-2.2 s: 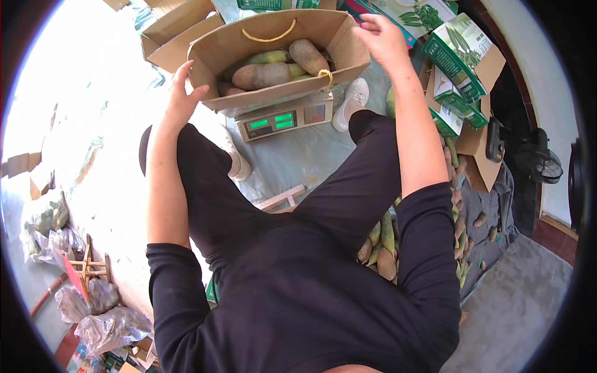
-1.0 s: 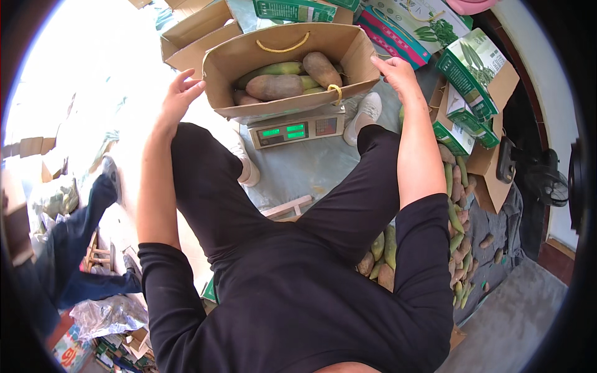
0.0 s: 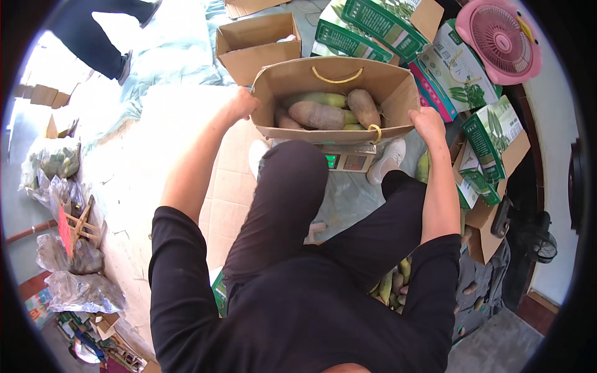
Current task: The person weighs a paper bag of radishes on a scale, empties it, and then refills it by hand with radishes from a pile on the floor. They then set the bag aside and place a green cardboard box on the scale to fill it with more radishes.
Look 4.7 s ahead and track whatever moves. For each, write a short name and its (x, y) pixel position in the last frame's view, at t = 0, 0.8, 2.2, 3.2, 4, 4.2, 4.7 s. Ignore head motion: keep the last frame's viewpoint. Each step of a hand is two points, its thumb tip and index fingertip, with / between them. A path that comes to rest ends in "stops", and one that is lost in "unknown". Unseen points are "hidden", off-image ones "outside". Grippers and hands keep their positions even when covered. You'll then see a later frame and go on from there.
cardboard gift box with yellow handles and mixed radishes: (334, 103) (175, 223) (179, 232) hidden hidden hidden hidden
left hand: (252, 106)/(252, 109) (155, 261)/(155, 265) (216, 222)/(216, 216) (267, 103)/(267, 95) (296, 108)/(295, 102) (291, 107)/(289, 101) (284, 109)/(282, 104)
right hand: (414, 114)/(416, 118) (209, 193)/(210, 186) (379, 140)/(378, 136) (436, 123)/(430, 118) (500, 169)/(501, 177) (502, 165)/(501, 167) (511, 163)/(510, 162)

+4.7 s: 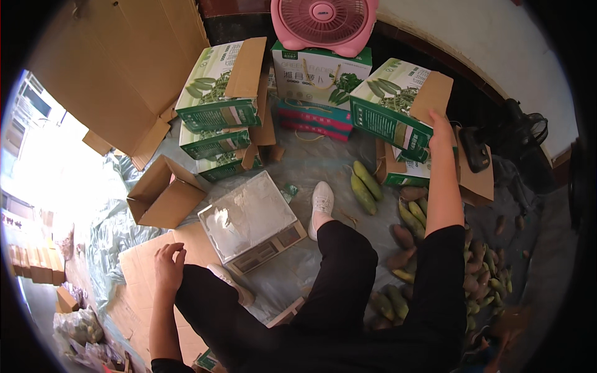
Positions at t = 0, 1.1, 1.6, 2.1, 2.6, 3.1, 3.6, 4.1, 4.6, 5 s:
green and white cardboard box with yellow handles: (401, 104) (191, 176) (226, 207) (234, 210) stops
green radish: hidden hidden hidden hidden (395, 297) (395, 297) (396, 294) (395, 290) (358, 196) (228, 211)
left hand: (183, 252)/(181, 247) (168, 257)/(167, 252) (165, 262)/(165, 261) (168, 260)/(167, 257) (165, 254)/(164, 250) (190, 258)/(184, 240) (212, 255)/(204, 237) (210, 255)/(208, 248) (212, 255)/(212, 249) (215, 258)/(213, 253)
right hand: (430, 108)/(430, 107) (272, 208)/(276, 198) (289, 203)/(287, 201) (326, 186)/(320, 179) (385, 269)/(384, 265) (406, 306)/(409, 300) (395, 311)/(408, 299) (392, 300)/(399, 299) (371, 229)/(372, 203) (250, 221)/(236, 203)

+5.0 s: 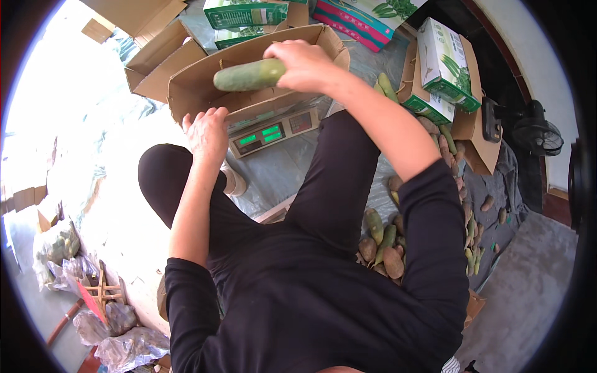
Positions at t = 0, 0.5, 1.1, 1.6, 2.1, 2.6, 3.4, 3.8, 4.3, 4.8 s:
green radish: (249, 76) (248, 84) (248, 92) stops
green radish: (373, 225) (373, 225) (373, 225) (367, 222) (382, 210) (425, 103) (290, 92) stops
right hand: (284, 79)/(271, 58) (280, 70)/(271, 53) (385, 205)/(391, 200) (365, 227)/(371, 213) (377, 213)/(389, 199) (431, 117)/(455, 103) (365, 69)/(369, 59) (388, 169)/(391, 168) (386, 148)/(395, 144) (377, 127)/(391, 120)

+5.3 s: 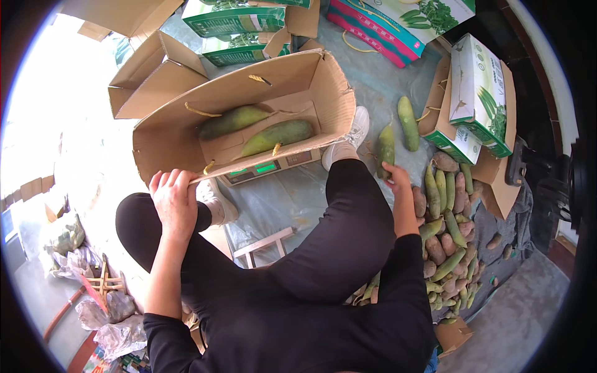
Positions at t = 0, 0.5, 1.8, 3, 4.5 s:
green and white cardboard box with yellow handles: (244, 117) (239, 120) (246, 116) (250, 122) (234, 124)
green radish: (385, 151) (414, 111) (280, 103) stops
green radish: (408, 123) (408, 123) (408, 123) (385, 128) (249, 125)
left hand: (191, 182)/(192, 179) (196, 178)/(195, 176) (192, 181)/(193, 177) (187, 190)/(192, 182) (202, 176)/(200, 172)
right hand: (383, 163)/(385, 164) (414, 161)/(429, 132) (414, 156)/(422, 151) (380, 125)/(394, 112) (251, 116)/(271, 88)

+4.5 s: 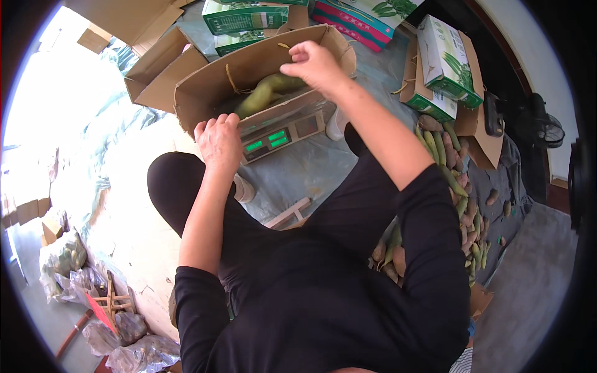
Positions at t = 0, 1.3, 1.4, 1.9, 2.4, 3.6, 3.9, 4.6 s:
green and white cardboard box with yellow handles: (264, 82) (265, 86) (257, 85) (267, 81) (267, 82) (262, 92) stops
green radish: hidden (425, 182) (425, 182) (427, 186) (424, 177) (257, 90) (256, 92) (243, 106)
left hand: (234, 130)/(233, 126) (222, 130)/(217, 124) (216, 134)/(212, 126) (230, 135)/(228, 131) (233, 136)/(234, 133) (236, 142)/(239, 136) stops
right hand: (282, 70)/(292, 54) (402, 202)/(407, 201) (403, 194)/(408, 194) (415, 187)/(418, 193) (416, 183)/(416, 185) (289, 99)/(281, 82) (287, 101)/(278, 81) (270, 113)/(265, 97)

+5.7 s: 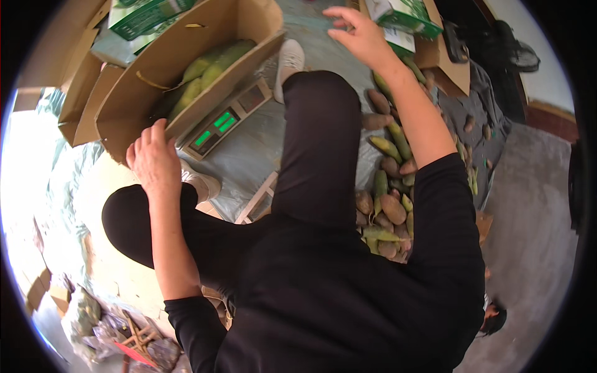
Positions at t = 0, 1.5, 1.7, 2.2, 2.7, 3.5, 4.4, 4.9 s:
green radish: (380, 234) (380, 234) (370, 231) (368, 232) (360, 161) (137, 78) (159, 111) (159, 111)
left hand: (169, 139)/(162, 119) (99, 152)/(90, 141) (99, 156)/(89, 144) (109, 151)/(98, 140) (123, 155)/(112, 144) (130, 150)/(119, 141) (121, 152)/(109, 141) (118, 157)/(106, 146)
right hand: (331, 34)/(328, 14) (365, 201)/(364, 196) (362, 227)/(359, 223) (363, 232)/(360, 223) (364, 159)/(370, 141) (126, 83)/(127, 75) (373, 200)/(376, 184) (382, 203)/(381, 194)

